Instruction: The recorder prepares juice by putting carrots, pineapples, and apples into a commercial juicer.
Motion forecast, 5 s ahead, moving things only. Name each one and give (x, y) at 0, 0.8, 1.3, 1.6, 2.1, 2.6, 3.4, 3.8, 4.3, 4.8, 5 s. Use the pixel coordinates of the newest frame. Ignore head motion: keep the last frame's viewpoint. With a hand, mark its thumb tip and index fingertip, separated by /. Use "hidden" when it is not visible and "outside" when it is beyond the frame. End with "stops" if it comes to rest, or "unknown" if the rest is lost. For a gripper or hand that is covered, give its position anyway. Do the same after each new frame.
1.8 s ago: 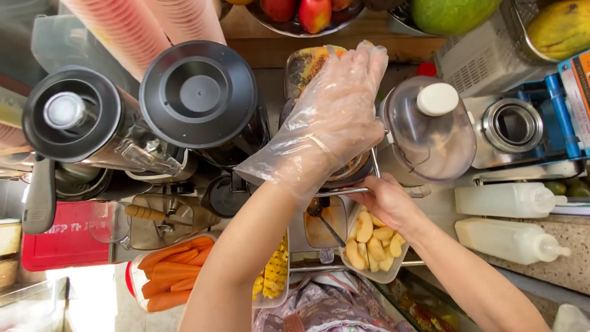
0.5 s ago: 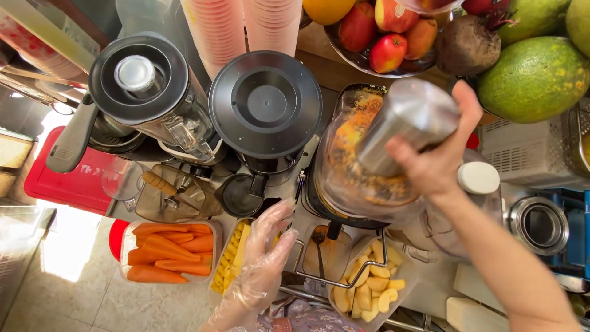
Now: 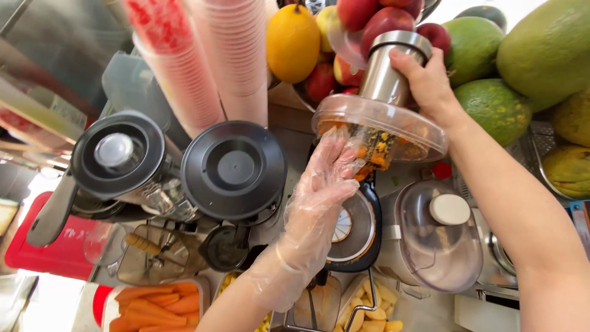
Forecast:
clear juicer lid with steel feed chute: (383, 106) (385, 104) (387, 102) (379, 110) (384, 106) (394, 109) (399, 93) (393, 107) (386, 166) (369, 185) (363, 187)
clump of orange pulp: hidden hidden hidden hidden hidden hidden (343, 114) (315, 166) (277, 237) (235, 316) outside
left hand: (347, 190)/(338, 137) (352, 178)/(363, 165) (358, 176)/(366, 155) (343, 140)/(357, 133) (343, 165)/(345, 154) (356, 153)/(349, 155) (353, 146)/(373, 116) (347, 155)/(358, 143) (322, 227)/(325, 214) (231, 328)/(236, 316) outside
right hand: (392, 57)/(412, 48) (407, 44)/(410, 47) (407, 38)/(416, 41) (404, 46)/(423, 36) (416, 37)/(433, 30) (427, 38)/(443, 28) (442, 34)/(447, 30) (434, 48)/(443, 38) (401, 142)/(435, 101) (341, 238)/(388, 205) (321, 252)/(361, 226)

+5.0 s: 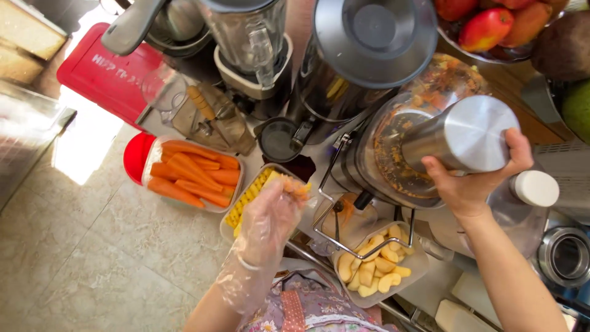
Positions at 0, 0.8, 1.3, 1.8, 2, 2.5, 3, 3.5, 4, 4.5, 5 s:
clear juicer lid with steel feed chute: (438, 138) hidden hidden hidden hidden hidden (397, 139) (397, 139) (413, 128) (444, 130) (444, 130)
clump of orange pulp: (295, 187) (136, 247) hidden hidden hidden hidden hidden hidden hidden hidden hidden
green and clear plastic trash bag: hidden (174, 184) (174, 184) (181, 187) (183, 184) (177, 185) (120, 188) hidden hidden hidden hidden
left hand: (276, 183)/(289, 183) (150, 247)/(147, 249) (146, 227)/(144, 206) (188, 198)/(187, 193) (193, 196)/(196, 196) (159, 200)/(143, 188) (107, 220)/(103, 207) (294, 167)/(312, 153) (354, 133)/(385, 106) (323, 149)/(373, 127) (331, 143)/(371, 116)
right hand: (428, 155)/(512, 134) (132, 272)/(128, 270) (209, 203)/(211, 202) (203, 187)/(205, 183) (186, 196)/(180, 187) (190, 198)/(194, 198) (150, 246)/(148, 241) (412, 213)/(425, 203) (434, 170)/(448, 148) (391, 241)/(416, 188) (396, 236)/(426, 174)

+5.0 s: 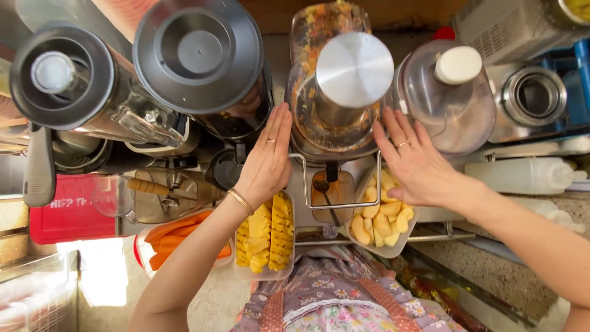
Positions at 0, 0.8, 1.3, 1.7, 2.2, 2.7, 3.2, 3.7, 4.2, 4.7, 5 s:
metal juicer locking bar: (341, 206) (343, 169) (337, 164) (344, 187) (344, 183) (342, 164) (346, 205) (332, 220) (332, 220) (341, 172) (341, 167)
left hand: (279, 156)/(290, 111) (286, 128)/(293, 77) (288, 131)/(296, 79) (312, 164)/(304, 96) (289, 123)/(301, 80) (285, 109)/(298, 73) (304, 160)/(304, 91) (306, 173)/(287, 136) (280, 139)/(286, 101) (280, 130)/(298, 75) (286, 112)/(300, 74)
right hand: (395, 188)/(378, 121) (394, 115)/(398, 105) (394, 124)/(389, 101) (384, 151)/(395, 120) (399, 129)/(394, 90) (393, 106)/(393, 95) (385, 155)/(382, 94) (317, 107)/(366, 56) (383, 129)/(379, 76) (394, 122)/(389, 95) (393, 114)/(391, 104)

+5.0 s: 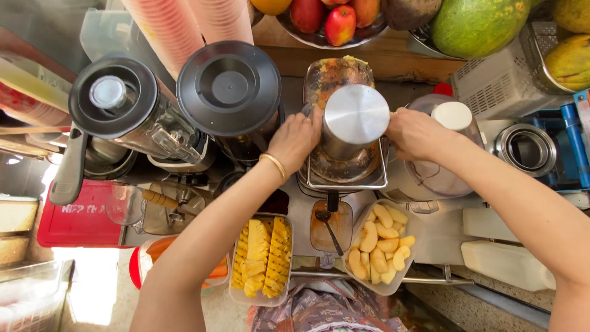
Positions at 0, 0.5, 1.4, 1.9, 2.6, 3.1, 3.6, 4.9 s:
metal juicer locking bar: (347, 187) (364, 182) stops
left hand: (299, 133)/(315, 100) (265, 209)/(276, 193) (285, 247)/(297, 233) (358, 291)/(373, 242) (319, 209)/(326, 207) (283, 254)/(285, 241) (273, 266)/(261, 251) (158, 274)/(195, 232)
right hand: (398, 142)/(397, 132) outside outside (539, 253)/(538, 258) (316, 221)/(311, 212) (341, 227)/(347, 214) (298, 245)/(299, 254) outside

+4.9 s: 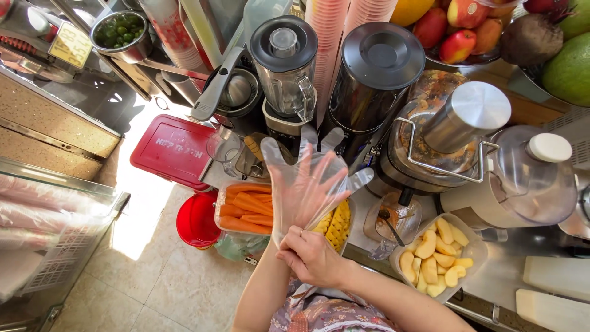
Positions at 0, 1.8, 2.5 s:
left hand: (268, 166)/(309, 144) (367, 165)/(370, 174) (365, 164)/(359, 173)
right hand: (282, 252)/(287, 251) (447, 118)/(477, 78) (445, 110)/(474, 70)

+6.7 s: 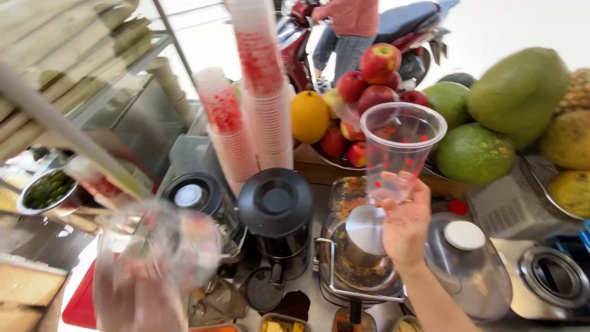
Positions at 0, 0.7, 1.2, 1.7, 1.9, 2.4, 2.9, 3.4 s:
clear plastic cup with red print: (398, 152) (317, 78) hidden hidden hidden hidden hidden hidden
short stack of clear plastic cups: (171, 244) (192, 98) (129, 111) hidden hidden hidden hidden hidden
left hand: (146, 259)/(103, 240) (183, 98)/(188, 97) (82, 259)/(71, 224) outside outside outside outside outside
right hand: (387, 210)/(407, 175) (384, 104)/(381, 103) unknown

